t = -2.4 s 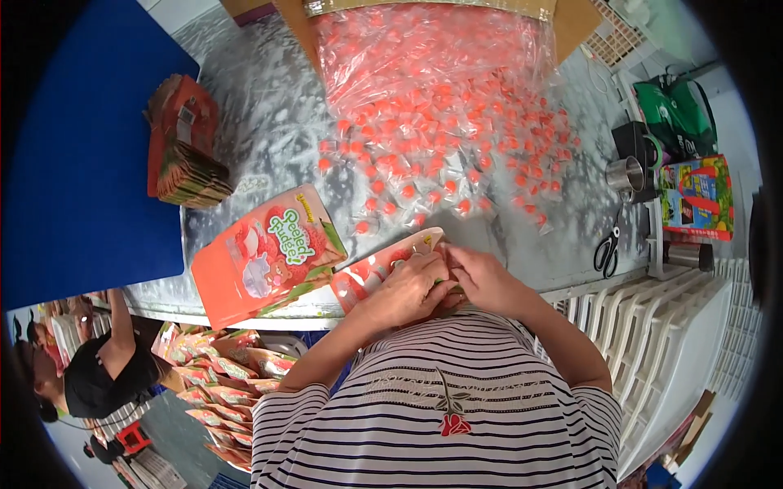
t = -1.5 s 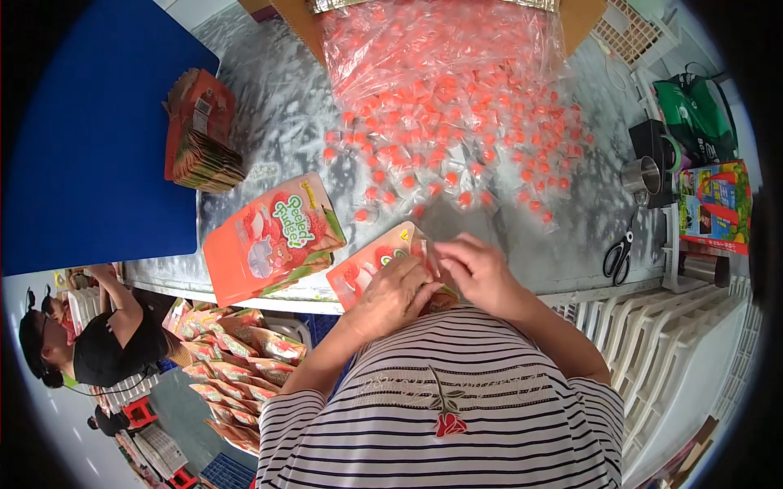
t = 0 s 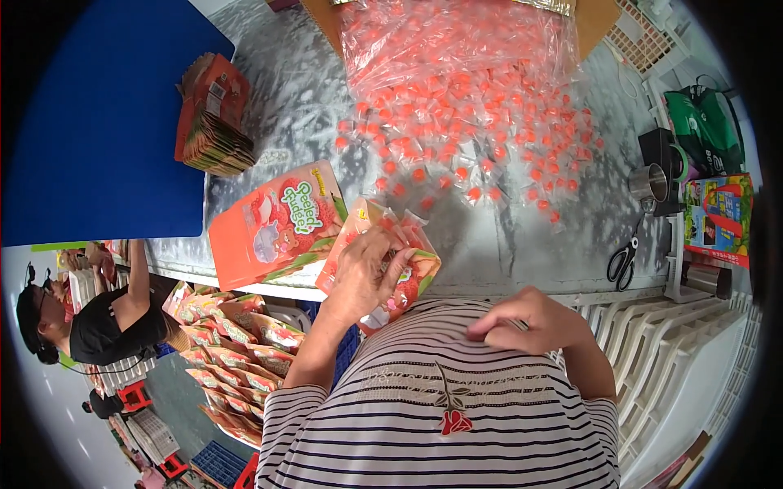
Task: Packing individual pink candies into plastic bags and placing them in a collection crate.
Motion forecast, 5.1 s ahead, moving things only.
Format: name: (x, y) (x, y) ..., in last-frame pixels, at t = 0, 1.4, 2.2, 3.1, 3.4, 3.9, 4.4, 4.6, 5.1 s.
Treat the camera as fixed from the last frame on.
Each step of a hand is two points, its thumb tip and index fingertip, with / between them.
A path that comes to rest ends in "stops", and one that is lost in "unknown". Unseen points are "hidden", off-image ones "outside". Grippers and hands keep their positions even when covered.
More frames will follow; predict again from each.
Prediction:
handful of wrapped pink candies: hidden hidden (462, 185) (459, 180) (454, 189) (460, 213) (460, 216) (457, 220) (451, 216)
left hand: (409, 254)/(398, 250) (405, 295)/(394, 289) (414, 290)/(405, 280) (404, 283)/(392, 273) (404, 278)/(399, 268) stops
right hand: (487, 341)/(470, 335) (443, 218)/(440, 207) (413, 265)/(408, 252) (427, 204)/(449, 173) (427, 214)/(441, 183) (434, 239)/(439, 208) (440, 241)/(449, 200) (463, 236)/(491, 191) (431, 231)/(434, 198)

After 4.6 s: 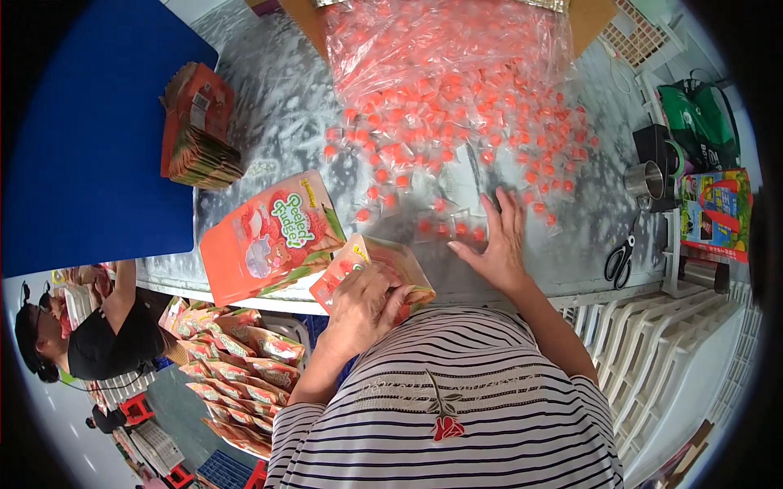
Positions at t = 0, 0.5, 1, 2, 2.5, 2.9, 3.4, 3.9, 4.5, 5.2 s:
pink Peeled Fudge pouch: (372, 270) (372, 272) (373, 270) (361, 271) (367, 269) (360, 275) (366, 275) (360, 273) (360, 275) (305, 294)
handful of wrapped pink candies: (450, 226) (444, 222) (448, 234) (417, 263) (417, 263) (407, 259) (402, 267) (392, 262) hidden hidden
wrapped pink candy: (425, 226) (425, 226) (425, 226) (425, 226) (425, 226) (425, 226) (425, 226) (438, 212) hidden hidden
left hand: (404, 291)/(397, 283) (404, 292)/(394, 286) (406, 290)/(398, 282) (415, 298)/(407, 284) (423, 296)/(413, 291) (422, 304)/(417, 292) (410, 303)/(401, 296) (402, 299)/(394, 292) (410, 307)/(403, 298) (318, 305)/(307, 314)
right hand: (458, 242)/(484, 196) (424, 238)/(426, 205) (434, 252)/(437, 211) (413, 270)/(426, 266) (412, 242)/(412, 236) (416, 266)/(401, 226) (423, 212)/(415, 193) (434, 222)/(433, 203) (395, 294)/(388, 296) (367, 219)/(375, 177)

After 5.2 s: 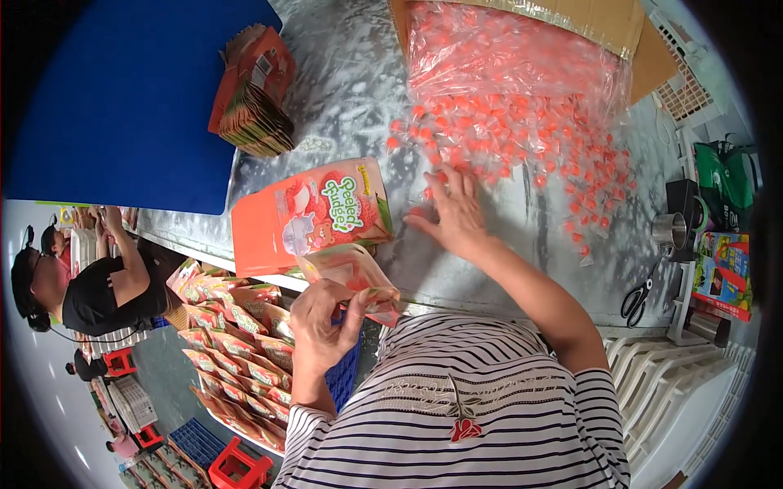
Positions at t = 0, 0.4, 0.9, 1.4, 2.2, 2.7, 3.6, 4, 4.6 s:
pink Peeled Fudge pouch: (351, 279) (370, 274) (388, 272) (399, 268) (421, 259) (431, 252) (449, 277) (461, 285) (487, 291)
handful of wrapped pink candies: (434, 196) (463, 243) (487, 257) (489, 257) (525, 235) (509, 247) hidden hidden hidden
left hand: (362, 292)/(350, 299) (384, 293)/(373, 293) (406, 294)/(397, 296) (419, 289)/(411, 289) (456, 292)/(445, 289) (480, 295)/(480, 286) (465, 316)/(467, 304) (431, 280)/(407, 202) (476, 287)/(490, 259)
right hand: (414, 216)/(431, 176) (453, 256)/(454, 225) (487, 194)/(494, 170) (463, 281)/(467, 235) (502, 229)/(502, 221) (492, 235)/(486, 220) (488, 310)/(492, 297) (503, 302)/(506, 291) (496, 335)/(505, 287)

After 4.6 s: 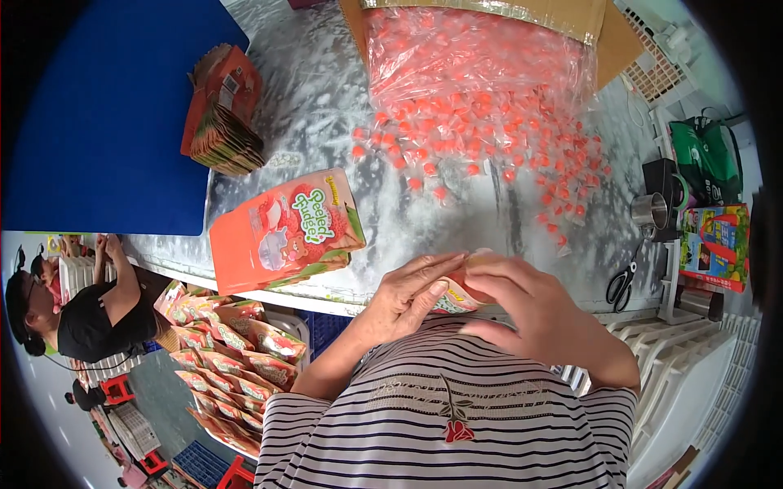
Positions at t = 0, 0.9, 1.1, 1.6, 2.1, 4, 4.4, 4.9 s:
pink Peeled Fudge pouch: (458, 291) (452, 285) (449, 271) (447, 273) (448, 275) (205, 415) (285, 464) (269, 465)
left hand: (447, 288)/(460, 259) (431, 272)/(448, 272) (420, 257)/(436, 264) (413, 249)/(426, 254) (436, 258)/(438, 250) (227, 393)/(194, 396) (289, 453)/(274, 458) (293, 425)/(267, 439)
right hand: (470, 333)/(472, 286) (468, 297)/(470, 283) (468, 260)/(479, 226) (476, 247)/(472, 244) (463, 255)/(458, 250) (300, 355)/(284, 347) (346, 311)/(339, 303) (352, 309)/(346, 302)

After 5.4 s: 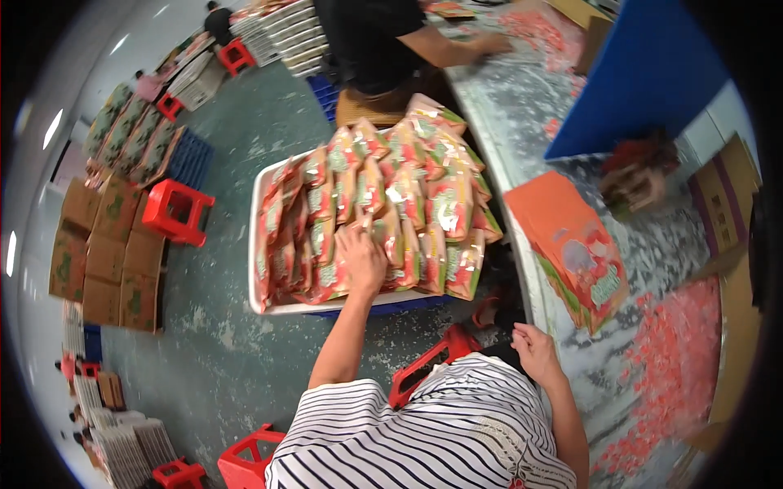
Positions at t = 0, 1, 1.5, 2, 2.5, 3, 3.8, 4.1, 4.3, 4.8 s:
pink Peeled Fudge pouch: (569, 247) (569, 247) (569, 243) (583, 253) (593, 299) (559, 363) (561, 372) (559, 365) (558, 364) (572, 379)
left hand: (374, 245)/(367, 229) (576, 276)/(580, 251) unknown
right hand: (515, 337)/(514, 328) (595, 314)/(589, 311) (596, 299)/(593, 297) (602, 297)/(609, 294) (594, 327)/(586, 338) (563, 382)/(564, 398) (566, 393)/(556, 378) (551, 388)/(546, 383) (553, 386)/(548, 382) (597, 417)/(606, 416)

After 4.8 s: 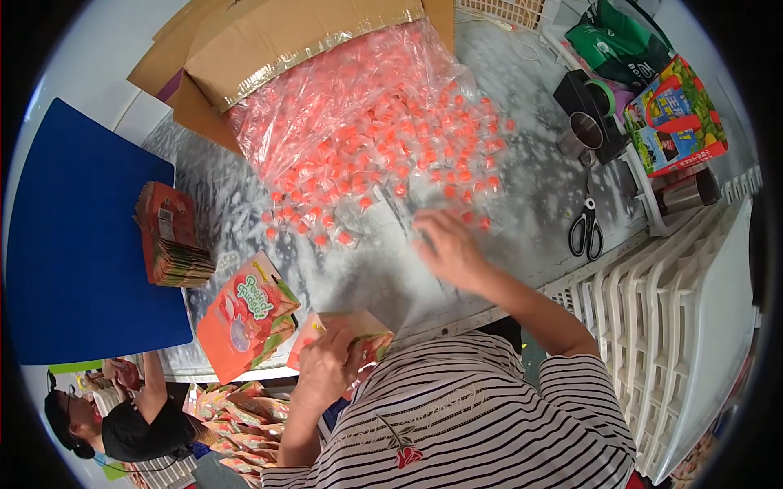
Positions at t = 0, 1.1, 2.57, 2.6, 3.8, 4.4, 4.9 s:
pink Peeled Fudge pouch: (340, 342) (337, 352) (336, 333) (337, 333) (341, 324) (339, 341) (337, 340)
handful of wrapped pink candies: (467, 218) (467, 218) (400, 273) (396, 276) hidden hidden hidden
handful of wrapped pink candies: hidden hidden hidden hidden (442, 195) (458, 183) (414, 230)
left hand: (359, 346)/(355, 337) (356, 350)/(351, 343) (368, 328)/(364, 316) (370, 326)/(367, 314) (379, 337)/(377, 328) (357, 346)/(354, 341) (363, 344)/(359, 340)
right hand: (416, 246)/(417, 230) (475, 240)/(472, 226) (399, 239)/(405, 256) (398, 233)/(400, 255) (393, 349)/(377, 323) (447, 194)/(444, 172) (407, 225)/(408, 196)

